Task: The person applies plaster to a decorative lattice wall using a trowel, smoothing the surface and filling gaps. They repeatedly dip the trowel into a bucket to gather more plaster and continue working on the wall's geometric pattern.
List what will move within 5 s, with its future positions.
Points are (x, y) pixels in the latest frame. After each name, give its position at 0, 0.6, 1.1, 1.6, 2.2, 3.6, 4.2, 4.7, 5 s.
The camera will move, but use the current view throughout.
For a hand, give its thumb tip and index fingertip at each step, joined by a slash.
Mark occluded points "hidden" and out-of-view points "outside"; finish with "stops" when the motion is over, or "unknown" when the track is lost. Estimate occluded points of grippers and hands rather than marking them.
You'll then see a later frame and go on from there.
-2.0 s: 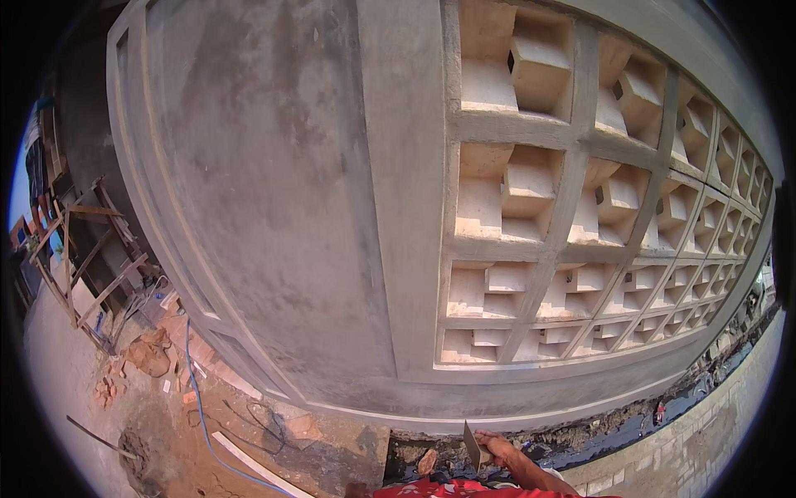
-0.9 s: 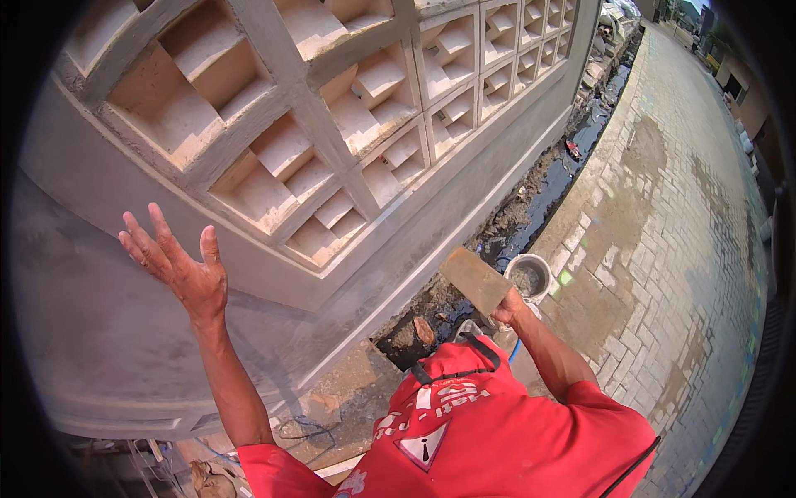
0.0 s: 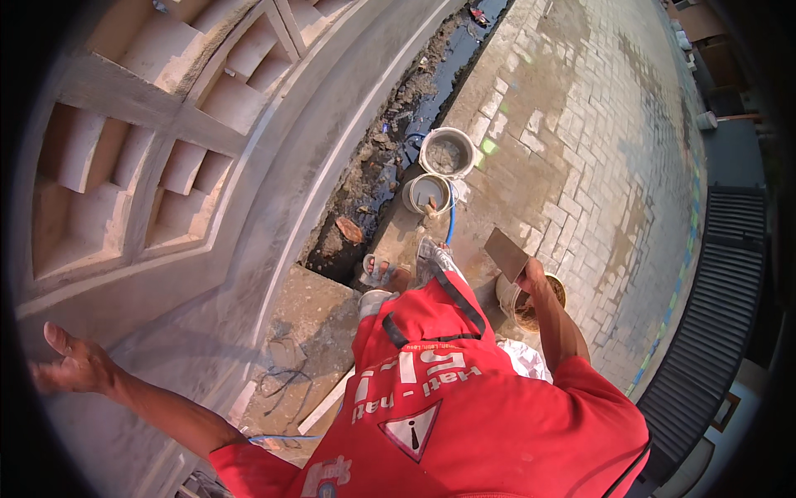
rectangular plastering trowel: (506, 254) (422, 246) (386, 275) (375, 292) (385, 284) (369, 314) (367, 317) (385, 341) (379, 338)
paintbrush with yellow bristles: (429, 209) (429, 209) (429, 209) (432, 218) (440, 187) outside outside outside (324, 30)
right hand: (518, 253)/(510, 252) (442, 233)/(426, 237) (439, 221)/(441, 218) (433, 207)/(435, 207) (449, 198)/(448, 196) outside outside outside (361, 11)/(341, 10)

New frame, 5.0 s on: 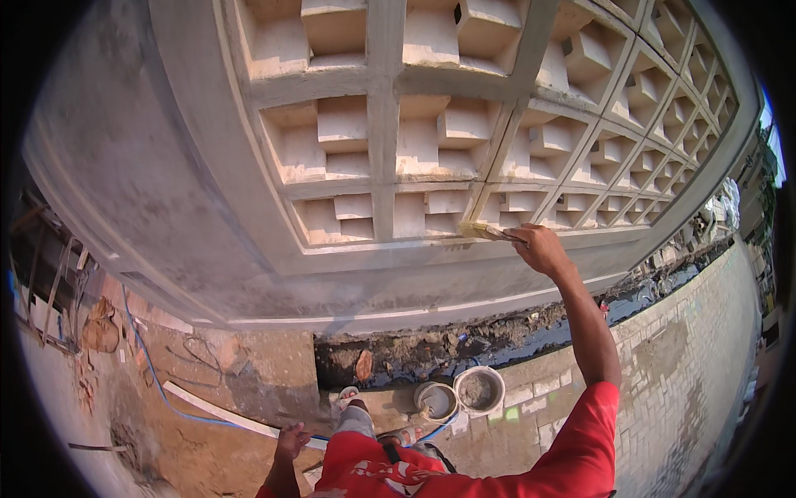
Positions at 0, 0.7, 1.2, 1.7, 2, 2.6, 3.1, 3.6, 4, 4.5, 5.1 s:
rectangular plastering trowel: (296, 427) (290, 431) (280, 422) (265, 395) (279, 390) (310, 416) (377, 377) (460, 312) (473, 275) (439, 277) (443, 361)
paintbrush with yellow bristles: (490, 233) (434, 194) (454, 194) (410, 202) (390, 286) (435, 421) (426, 409) stops
left hand: (300, 423)/(297, 422) (293, 424)/(289, 424) (279, 420)/(275, 416) (267, 399)/(264, 396) (274, 397)/(274, 393) (303, 418)/(305, 409) (368, 382)/(371, 361) (377, 339)/(382, 322) (298, 376)/(297, 369) (276, 391)/(276, 386) (283, 381)/(282, 374)
right hand: (517, 242)/(508, 230) (470, 220)/(465, 200) (482, 235)/(486, 215) (407, 252)/(424, 227) (404, 331)/(410, 306) (438, 426)/(434, 428) (409, 384)/(385, 389) (465, 330)/(459, 319) (481, 285)/(478, 277) (444, 285)/(445, 279) (453, 356)/(454, 350)

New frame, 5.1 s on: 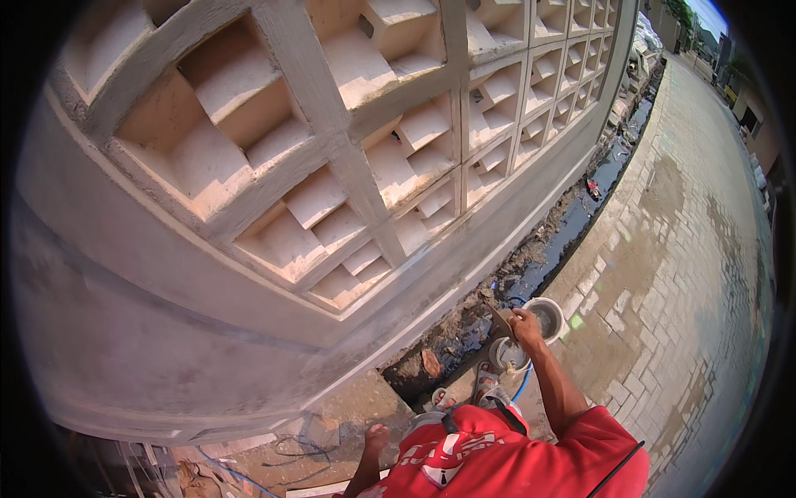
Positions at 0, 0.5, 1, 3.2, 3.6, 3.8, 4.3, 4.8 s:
rectangular plastering trowel: (505, 324) (532, 359) (562, 373) (528, 329) (538, 325) (526, 323) (510, 246) (461, 142)
left hand: (385, 426)/(379, 421) (300, 316)/(242, 304) (265, 286)/(215, 286) unknown
right hand: (511, 315)/(507, 309) (543, 359)/(535, 358) (570, 374)/(567, 374) (534, 332)/(533, 329) (547, 332)/(541, 327) (533, 334)/(526, 324) (514, 245)/(497, 224) (466, 164)/(469, 120)

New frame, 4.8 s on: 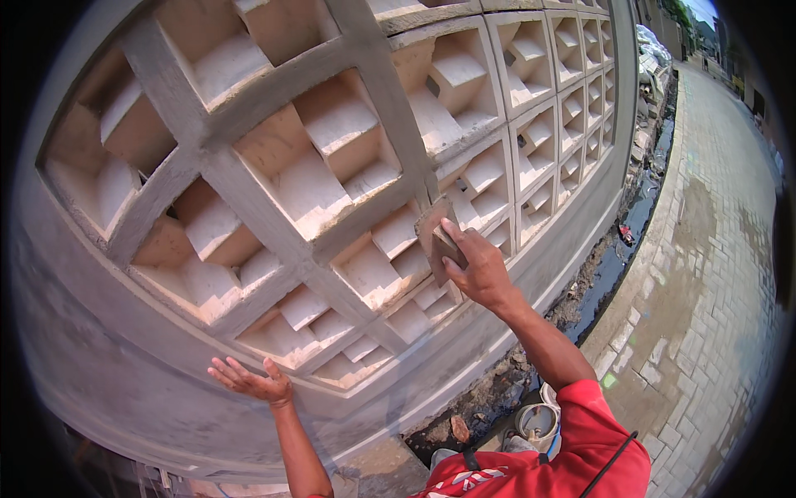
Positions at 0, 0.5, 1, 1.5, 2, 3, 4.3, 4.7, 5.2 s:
rectangular plastering trowel: (440, 240) (432, 233) (434, 240) (462, 240) (463, 259) (446, 230) (476, 276) (472, 275) (420, 261)
right hand: (449, 261)/(445, 218) (440, 254)/(435, 211) (444, 262)/(438, 223) (470, 254)/(465, 213) (474, 273)/(463, 236) (455, 247)/(444, 207) (483, 282)/(462, 239) (471, 282)/(472, 243) (421, 261)/(445, 233)

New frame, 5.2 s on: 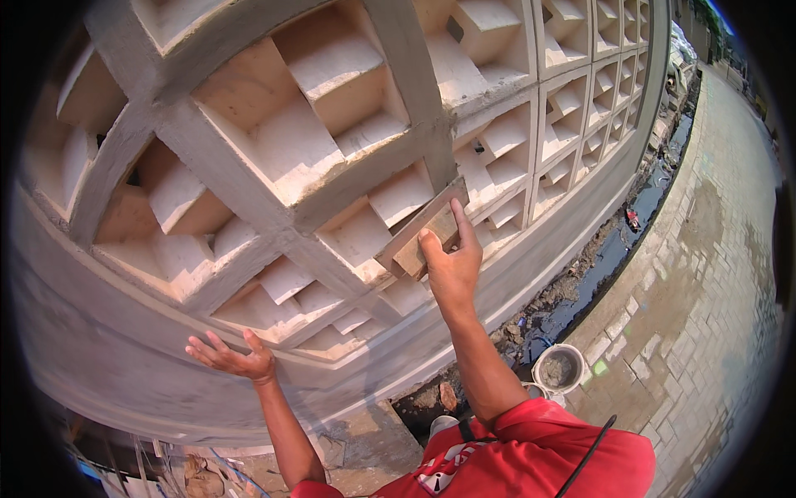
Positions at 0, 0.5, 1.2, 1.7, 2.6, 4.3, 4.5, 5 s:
rectangular plastering trowel: (423, 232) (429, 272) (476, 238) (480, 240) (462, 260) (461, 266) (461, 220) (465, 222)
right hand: (424, 232)/(453, 201) (430, 280)/(447, 237) (484, 255)/(475, 212) (490, 253)/(478, 213) (472, 259)/(471, 225) (465, 271)/(459, 233) (465, 238)/(459, 194) (470, 240)/(465, 194)

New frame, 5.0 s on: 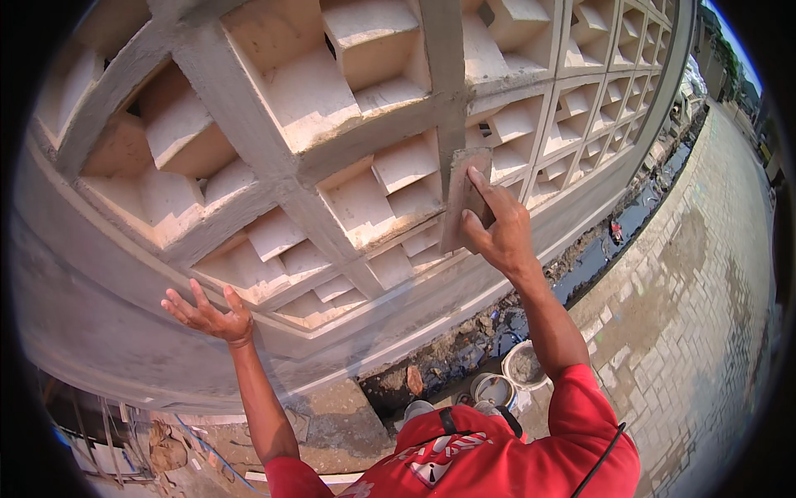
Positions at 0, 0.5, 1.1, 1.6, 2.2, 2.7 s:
rectangular plastering trowel: (466, 200) (482, 259) (432, 222) (448, 203) (474, 187) (483, 263)
right hand: (469, 219)/(470, 173) (488, 260)/(483, 222) (433, 224)/(455, 193) (448, 220)/(462, 184) (482, 200)/(478, 158) (491, 258)/(478, 226)

